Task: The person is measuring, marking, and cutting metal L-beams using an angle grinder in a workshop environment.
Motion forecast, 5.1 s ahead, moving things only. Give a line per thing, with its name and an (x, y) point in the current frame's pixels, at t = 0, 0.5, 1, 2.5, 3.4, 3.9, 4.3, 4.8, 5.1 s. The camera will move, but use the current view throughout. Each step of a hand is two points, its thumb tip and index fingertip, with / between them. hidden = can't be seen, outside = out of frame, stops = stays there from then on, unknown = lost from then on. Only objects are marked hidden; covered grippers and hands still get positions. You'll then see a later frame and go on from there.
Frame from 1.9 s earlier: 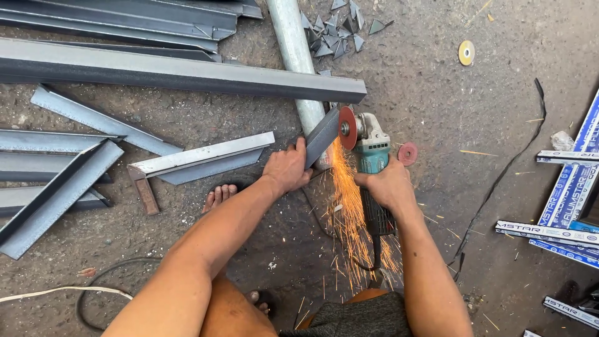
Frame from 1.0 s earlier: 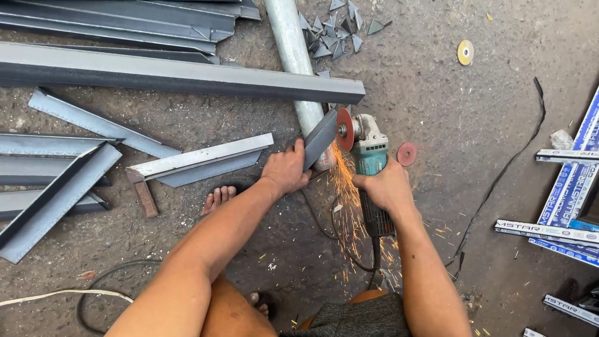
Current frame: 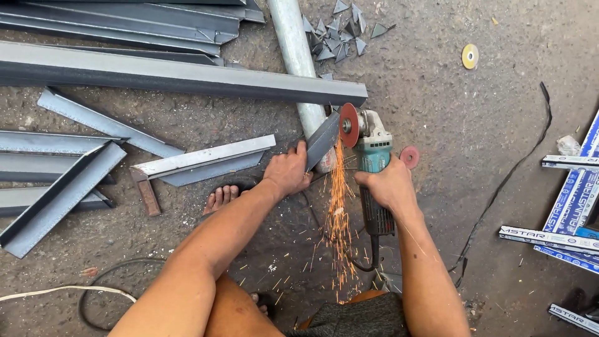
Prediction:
teal angle grinder with red disc: (374, 160) (375, 163) (374, 164) (374, 164) (375, 163) (375, 164) (410, 180) (399, 207) (389, 209)
short gray mitered steel L-beam: (313, 150) (314, 151) (314, 151) (315, 151) (315, 150) (315, 151) (309, 156) (297, 131) (304, 127)
left hand: (311, 178)/(301, 147) (312, 178)/(301, 147) (312, 178)/(301, 147) (312, 179)/(301, 148) (313, 181)/(303, 151) (313, 179)/(302, 149) (315, 174)/(306, 147) (291, 140)/(298, 131) (297, 137)/(303, 128)
right hand: (352, 180)/(373, 162) (350, 184)/(372, 165) (352, 183)/(373, 165) (352, 183)/(375, 165) (353, 186)/(375, 169) (353, 186)/(373, 170) (391, 199)/(405, 186) (384, 218)/(395, 207) (378, 221)/(388, 210)

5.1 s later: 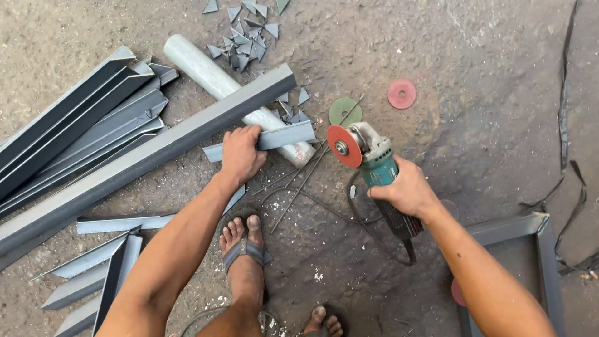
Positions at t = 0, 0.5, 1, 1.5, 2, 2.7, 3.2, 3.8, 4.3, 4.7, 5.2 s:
teal angle grinder with red disc: (379, 174) (377, 170) (377, 169) (377, 166) (377, 164) (375, 161) (373, 160) (372, 156) (373, 159) stops
right hand: (371, 193)/(381, 174) (370, 191)/(379, 173) (369, 190)/(380, 172) (370, 190)/(380, 172) (368, 190)/(379, 171) (365, 186)/(377, 168) (364, 186)/(375, 168) (363, 182)/(374, 164) (361, 182)/(373, 164) (362, 185)/(374, 166) (361, 187)/(372, 168)

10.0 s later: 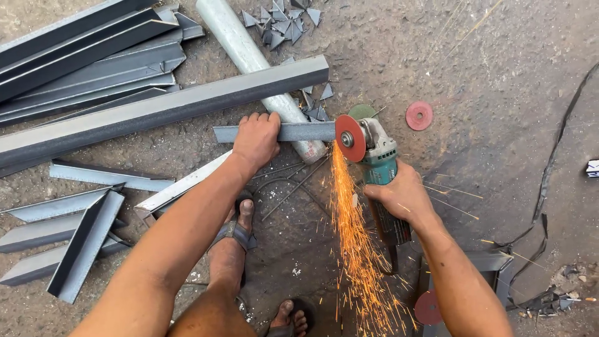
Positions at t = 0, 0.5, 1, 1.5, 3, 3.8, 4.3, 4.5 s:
teal angle grinder with red disc: (379, 172) (379, 172) (380, 167) (374, 174) (377, 170) (398, 193) (386, 189) (380, 192)
short gray mitered steel L-beam: (275, 133) (275, 132) (275, 132) (274, 132) (275, 139) (274, 151) (275, 143) (274, 142)
left hand: (272, 141)/(272, 129) (273, 141)/(272, 128) (272, 141)/(271, 129) (271, 140)/(272, 128) (272, 141)/(272, 135) (270, 150)/(270, 149) (270, 146)/(274, 145) (271, 145)/(275, 144)
right hand: (363, 191)/(379, 177) (362, 192)/(380, 174) (364, 188)/(379, 173) (359, 191)/(375, 176) (364, 189)/(380, 171) (384, 205)/(400, 191) (371, 206)/(393, 186) (369, 208)/(389, 181)

